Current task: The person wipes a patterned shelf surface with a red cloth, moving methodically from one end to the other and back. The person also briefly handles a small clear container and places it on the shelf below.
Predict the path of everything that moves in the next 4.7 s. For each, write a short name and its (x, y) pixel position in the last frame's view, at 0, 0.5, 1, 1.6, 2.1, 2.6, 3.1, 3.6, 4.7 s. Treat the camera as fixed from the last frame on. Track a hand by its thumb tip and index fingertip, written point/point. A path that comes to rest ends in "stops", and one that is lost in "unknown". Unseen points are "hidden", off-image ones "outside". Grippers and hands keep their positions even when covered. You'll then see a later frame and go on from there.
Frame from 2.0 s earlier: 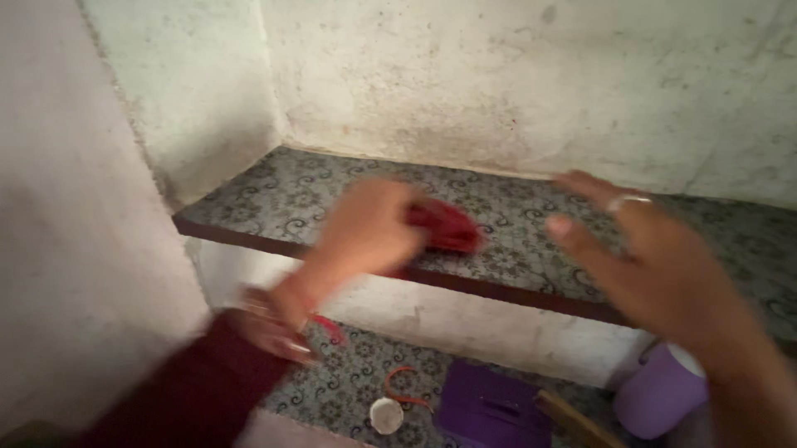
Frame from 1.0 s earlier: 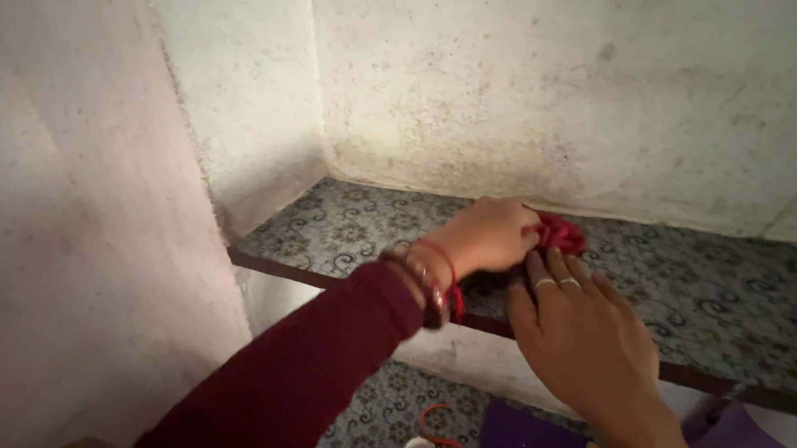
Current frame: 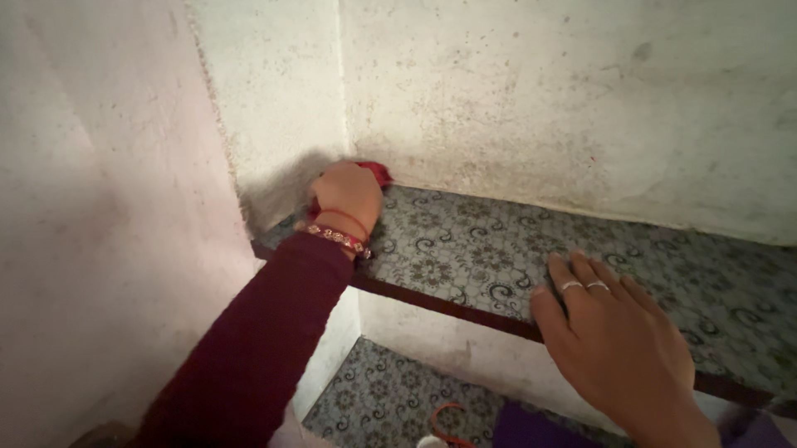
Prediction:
red cloth: (369, 178) (453, 237) (473, 200) (386, 177) (371, 187) (349, 189) (377, 177) (260, 289) (514, 238)
left hand: (364, 181)/(357, 190) (434, 264)/(426, 265) (460, 208)/(448, 226) (375, 178)/(371, 176) (355, 201)/(339, 202) (347, 141)/(337, 133) (365, 168)/(355, 183) (273, 212)/(279, 215) (512, 249)/(509, 246)
right hand: (544, 292)/(559, 258) (546, 285)/(563, 259) (544, 293)/(556, 259) (535, 292)/(558, 262) (529, 290)/(543, 257) (534, 281)/(545, 252) (537, 289)/(552, 256) (540, 286)/(554, 260) (545, 286)/(554, 253)

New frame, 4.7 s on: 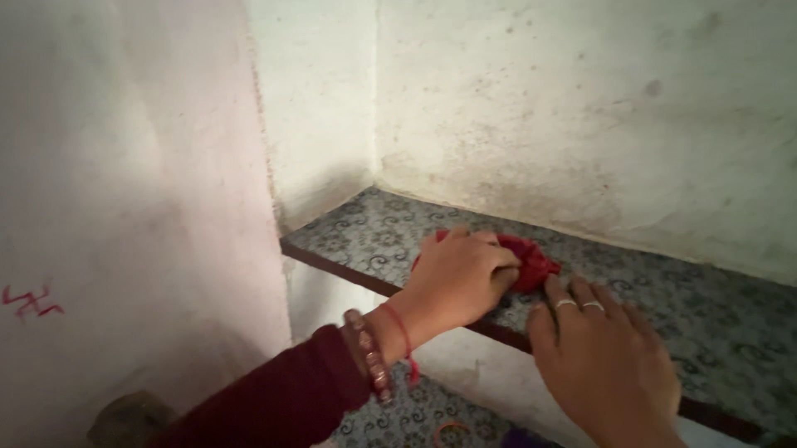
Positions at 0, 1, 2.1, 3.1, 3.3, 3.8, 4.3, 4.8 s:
red cloth: (517, 261) (654, 301) outside outside outside outside outside outside
left hand: (513, 272)/(512, 268) (642, 313)/(634, 310) outside outside outside outside outside outside
right hand: (543, 310)/(556, 279) (794, 370)/outside unknown

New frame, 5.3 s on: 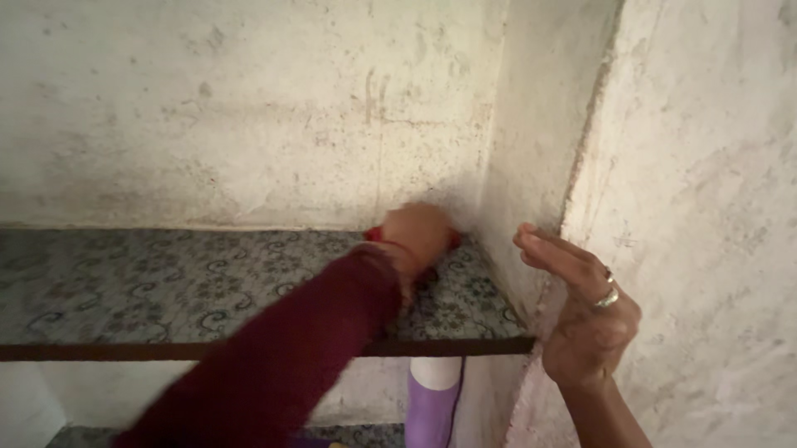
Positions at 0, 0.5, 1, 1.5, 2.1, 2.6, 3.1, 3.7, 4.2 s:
red cloth: (442, 243) (473, 277) (427, 251) (478, 285) (366, 302) (455, 325) (327, 277) (414, 248) (444, 243)
left hand: (443, 240)/(432, 242) (467, 273)/(481, 270) (448, 218)/(443, 215) (479, 273)/(481, 273) (368, 247)/(390, 235) (461, 317)/(454, 308) (322, 257)/(324, 261) (432, 260)/(431, 243) (426, 246)/(447, 236)
right hand: (624, 331)/(535, 238) (621, 329)/(535, 240) (615, 324)/(535, 244) (609, 320)/(532, 241) (555, 284)/(516, 255) (467, 284)/(461, 248) (414, 280)/(428, 250) (433, 300)/(425, 286) (437, 296)/(423, 278)

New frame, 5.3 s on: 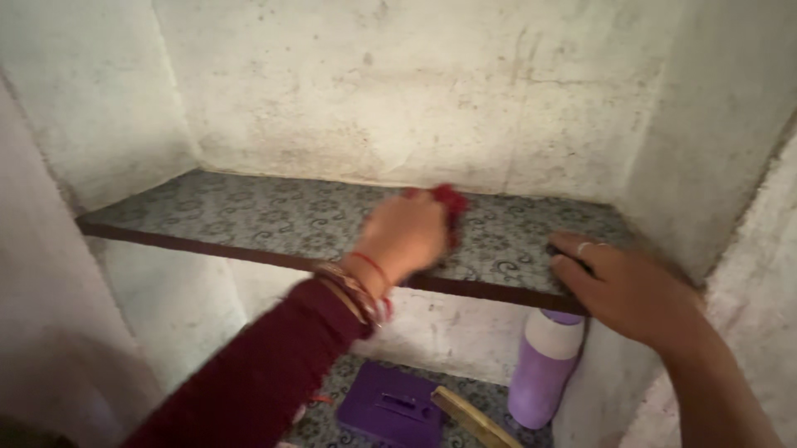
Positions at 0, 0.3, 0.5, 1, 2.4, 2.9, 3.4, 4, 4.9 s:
red cloth: (443, 212) (528, 239) (501, 236) (335, 200) (205, 199) (166, 198) (204, 201) (202, 198) (417, 220)
left hand: (444, 233)/(428, 230) (529, 268)/(522, 262) (490, 257)/(480, 258) (325, 205)/(331, 205) (206, 222)/(202, 222) (171, 217)/(164, 216) (194, 211)/(190, 224) (203, 207)/(195, 216) (429, 251)/(416, 242)
right hand: (555, 261)/(557, 241) (565, 268)/(564, 269) (565, 265)/(572, 244) (578, 258)/(589, 251) (375, 250)/(388, 245) (329, 252)/(355, 266) (251, 232)/(283, 226) (335, 247)/(366, 230) (517, 268)/(544, 253)

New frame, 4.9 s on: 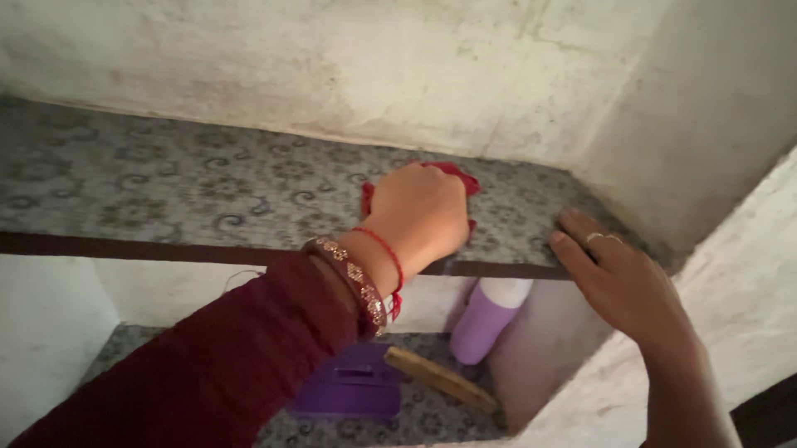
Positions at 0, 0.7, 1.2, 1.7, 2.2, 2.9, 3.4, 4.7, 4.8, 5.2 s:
red cloth: (447, 188) (591, 244) (601, 193) (601, 191) (651, 229) (621, 267) (639, 241) (531, 210) (574, 225) (544, 216)
left hand: (467, 224)/(443, 213) (574, 250)/(560, 253) (600, 212)/(599, 205) (604, 205)/(587, 205) (646, 251)/(657, 245) (597, 279)/(598, 279) (634, 237)/(654, 232) (525, 223)/(511, 221) (565, 244)/(546, 243) (539, 225)/(516, 237)
right hand: (563, 239)/(568, 220) (792, 270)/(721, 186) (637, 254)/(662, 210) (626, 265)/(691, 213) (733, 323)/(784, 272) (741, 322)/(773, 255) (689, 302)/(754, 256) (634, 259)/(623, 251) (632, 260)/(623, 252) (627, 260)/(615, 258)

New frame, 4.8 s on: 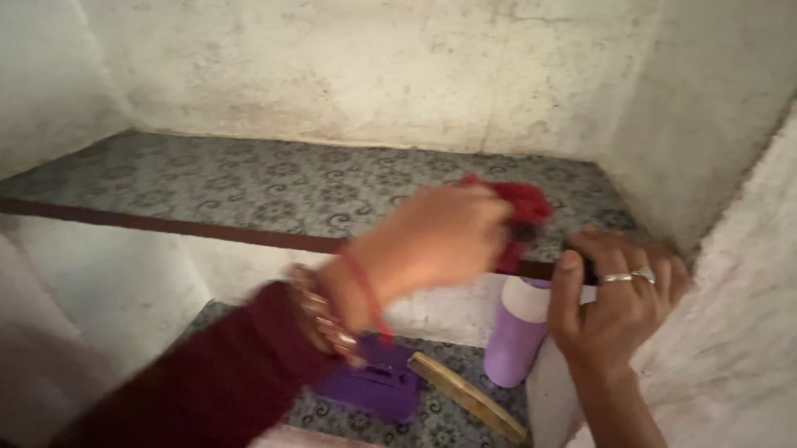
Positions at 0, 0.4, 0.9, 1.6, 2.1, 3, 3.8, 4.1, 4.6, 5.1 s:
red cloth: (513, 214) (475, 203) (316, 175) (324, 187) (210, 163) (214, 169) (203, 151) (252, 149) (430, 156) (519, 157)
left hand: (495, 233)/(489, 235) (462, 213)/(451, 228) (311, 179)/(305, 186) (310, 192)/(318, 188) (192, 170)/(204, 175) (210, 178)/(214, 186) (208, 163)/(208, 145) (287, 165)/(273, 157) (465, 186)/(447, 186) (547, 187)/(540, 185)
right hand: (577, 253)/(577, 245) (583, 255)/(577, 254) (590, 252)/(585, 248) (336, 202)/(375, 159) (356, 209)/(390, 181) (266, 214)/(284, 183) (496, 246)/(498, 215) (528, 259)/(529, 235) (499, 224)/(512, 206) (533, 239)/(557, 212)

